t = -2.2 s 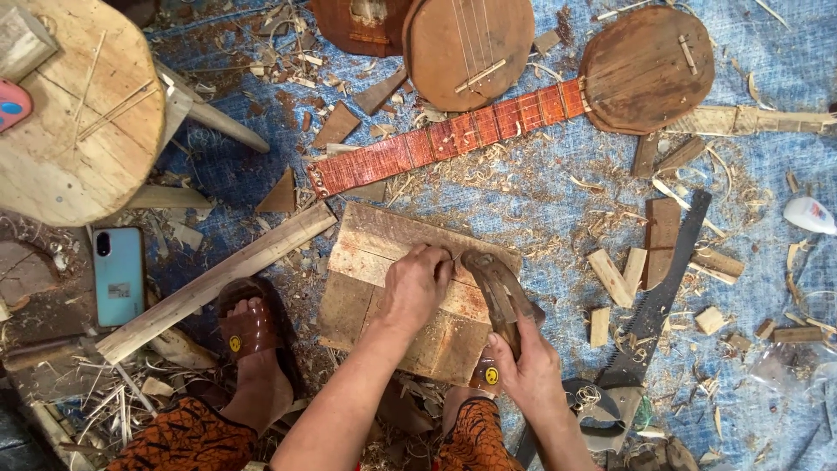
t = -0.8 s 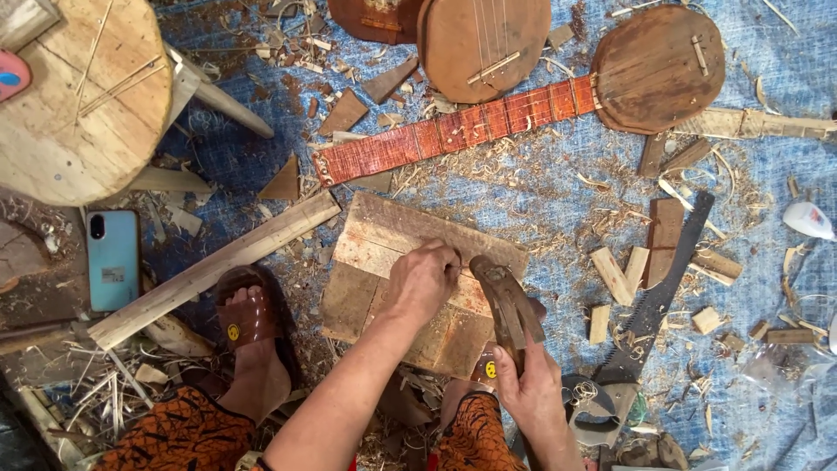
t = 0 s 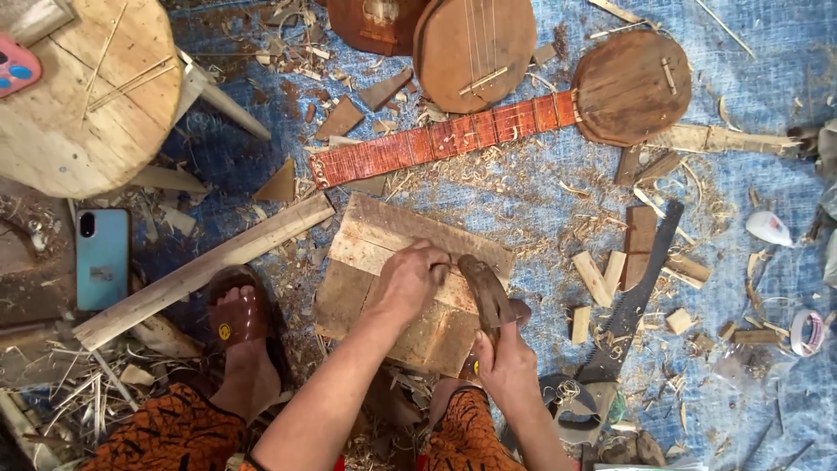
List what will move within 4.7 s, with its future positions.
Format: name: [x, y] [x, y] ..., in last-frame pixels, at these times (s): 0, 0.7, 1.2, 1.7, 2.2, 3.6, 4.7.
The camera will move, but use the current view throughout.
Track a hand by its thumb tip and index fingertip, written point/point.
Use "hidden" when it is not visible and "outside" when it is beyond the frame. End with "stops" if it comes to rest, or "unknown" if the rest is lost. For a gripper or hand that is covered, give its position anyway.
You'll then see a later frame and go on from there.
claw hammer: [488, 298] [488, 299] [497, 296] [496, 313] [508, 310] [514, 320] [485, 303]
right hand: [483, 332]/[501, 298] [483, 331]/[500, 301] [487, 330]/[500, 298] [490, 353]/[488, 351] [492, 343]/[505, 307] [497, 357]/[502, 358] [478, 339]/[492, 316]

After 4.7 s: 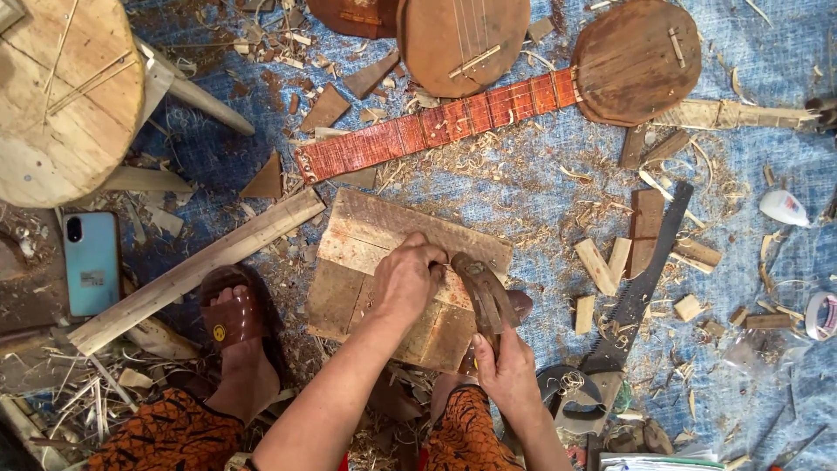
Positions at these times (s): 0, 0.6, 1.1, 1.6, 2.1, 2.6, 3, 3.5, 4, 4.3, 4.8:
claw hammer: [485, 297] [505, 305] [503, 297] [517, 298] [523, 312] [511, 313] [505, 317] [503, 316] [492, 306] [493, 302] [505, 292]
left hand: [434, 267]/[442, 261] [437, 259]/[441, 262] [437, 258]/[441, 262] [442, 252]/[443, 256] [446, 263]/[452, 262] [433, 266]/[438, 261] [431, 261]/[436, 266] [417, 261]/[438, 254] [435, 259]/[436, 270] [439, 262]/[439, 272] [447, 258]/[452, 264]
right hand: [478, 334]/[493, 310] [491, 342]/[501, 309] [489, 335]/[506, 304] [500, 336]/[519, 304] [505, 348]/[516, 323] [499, 353]/[516, 324] [495, 357]/[511, 328] [495, 358]/[508, 336] [487, 345]/[499, 317] [487, 338]/[502, 305] [497, 337]/[514, 297]

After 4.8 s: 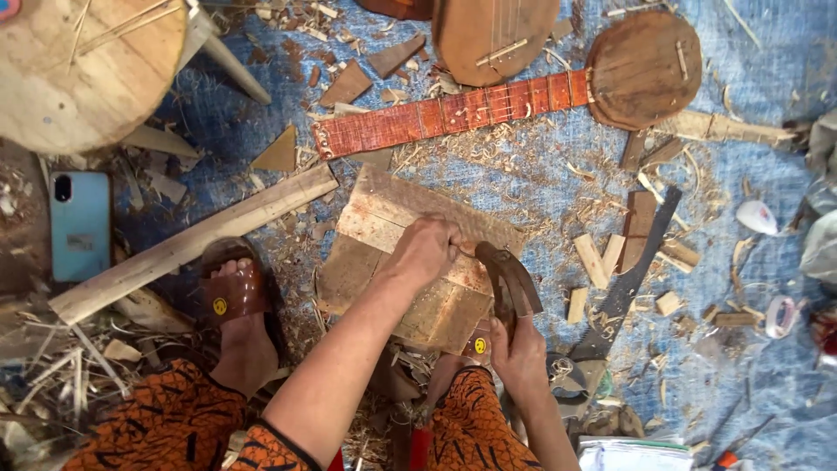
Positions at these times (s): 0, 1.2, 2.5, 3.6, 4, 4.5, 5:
claw hammer: [506, 281] [506, 283] [507, 291] [504, 287] [518, 294] [514, 297] [517, 301]
small thin metal nail: [462, 247] hidden hidden [467, 252] [471, 254] [471, 258] [470, 262]
left hand: [450, 245]/[454, 252] [459, 241]/[462, 246] [457, 254]/[462, 255] [457, 255]/[457, 256] [456, 263]/[459, 257] stops
right hand: [496, 324]/[515, 286] [495, 324]/[507, 301] [489, 323]/[513, 288] [490, 322]/[511, 287] [500, 337]/[510, 357] [495, 333]/[513, 298] [501, 333]/[517, 304]

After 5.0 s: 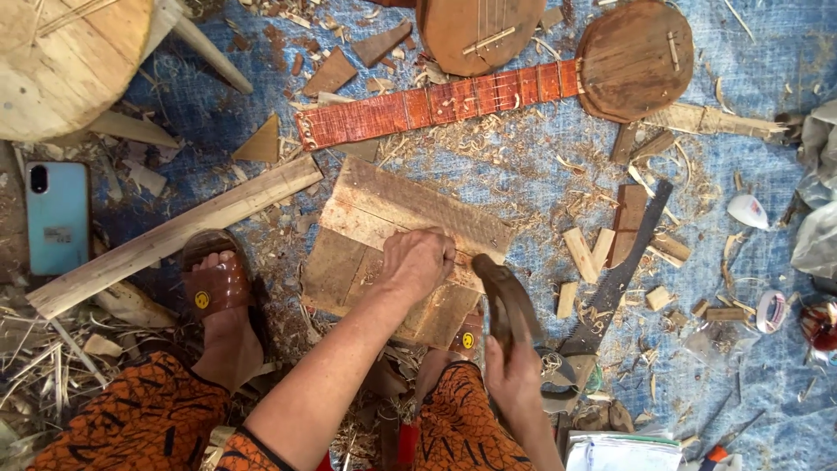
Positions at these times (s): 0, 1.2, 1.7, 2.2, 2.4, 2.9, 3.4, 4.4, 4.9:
claw hammer: [507, 301] [537, 310] [541, 315] [522, 301] [547, 316] [571, 296] [594, 276] [474, 283] [475, 281]
square wooden block: [403, 254] [403, 254] [403, 254] [403, 254] [403, 254] [448, 308] [436, 323] [429, 284] [429, 284]
left hand: [442, 263]/[444, 268] [443, 251]/[444, 257] [249, 327]/[224, 290] [270, 274]/[271, 250] [356, 396]/[363, 382] [478, 283]/[489, 280] [418, 265]/[420, 267] [412, 241]/[415, 243] [414, 240]/[415, 241]
right hand: [491, 333]/[507, 305] [512, 339]/[525, 309] [518, 351]/[536, 319] [503, 347]/[528, 317] [530, 355]/[555, 320] unknown

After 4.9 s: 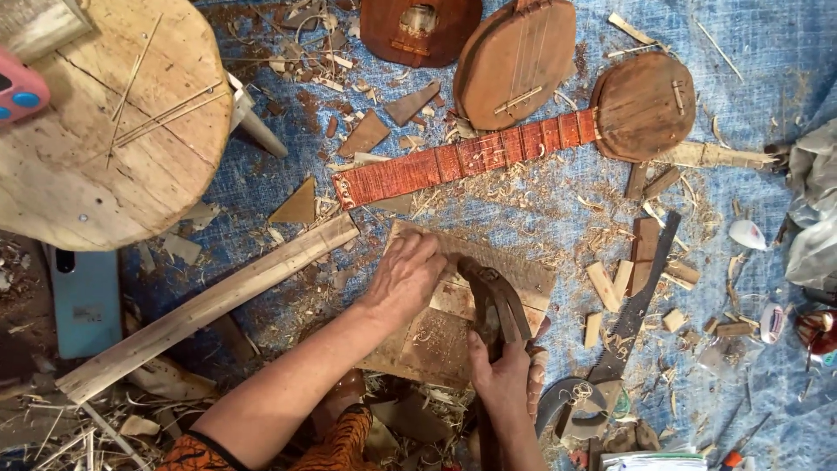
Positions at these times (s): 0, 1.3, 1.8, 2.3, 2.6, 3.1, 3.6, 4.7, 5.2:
claw hammer: [494, 298] [485, 312] [487, 307] [494, 308] [482, 311] [484, 306] [480, 305] [499, 308] [494, 305]
left hand: [437, 265]/[436, 266] [430, 269]/[434, 273] [427, 275]/[431, 278] [410, 268]/[433, 257] [412, 271]/[432, 261] [407, 267]/[431, 260] [422, 266]/[431, 264] [415, 277]/[433, 280] [410, 269]/[432, 276]
right hand: [475, 338]/[495, 312] [465, 349]/[487, 324] [463, 339]/[478, 347] [473, 346]/[492, 314] [465, 342]/[488, 307] [468, 335]/[488, 303] [464, 336]/[477, 312] [481, 343]/[502, 317] [474, 340]/[496, 315]

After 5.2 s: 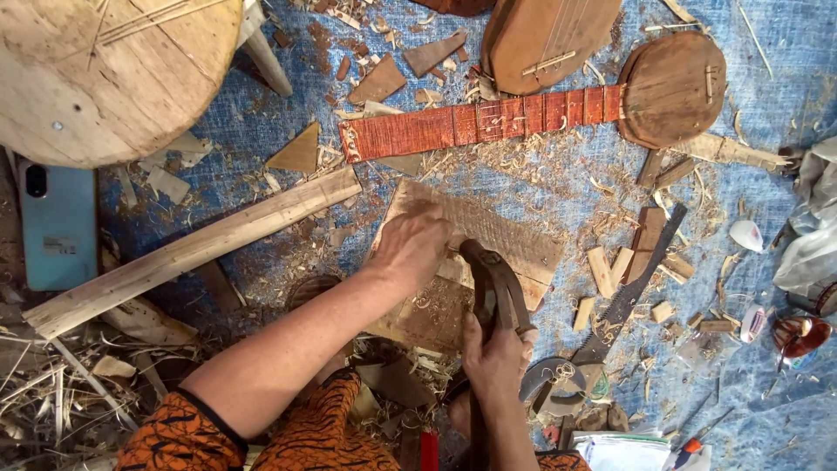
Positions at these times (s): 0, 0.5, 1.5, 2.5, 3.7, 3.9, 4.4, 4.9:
claw hammer: [496, 283] [491, 282] [505, 275] [496, 261] [524, 272] [494, 262] [501, 270] [486, 266]
left hand: [414, 237]/[435, 247] [426, 235]/[434, 245] [437, 238]/[443, 228] [434, 232]/[440, 233] [422, 220]/[434, 234] [424, 220]/[430, 237] [437, 220]/[431, 237] [433, 220]/[436, 241]
right hand: [471, 316]/[495, 293] [469, 316]/[488, 302] [475, 307]/[495, 276] [463, 298]/[498, 269] [489, 309]/[507, 284] [476, 299]/[497, 266] [478, 307]/[497, 281] [464, 305]/[472, 274]

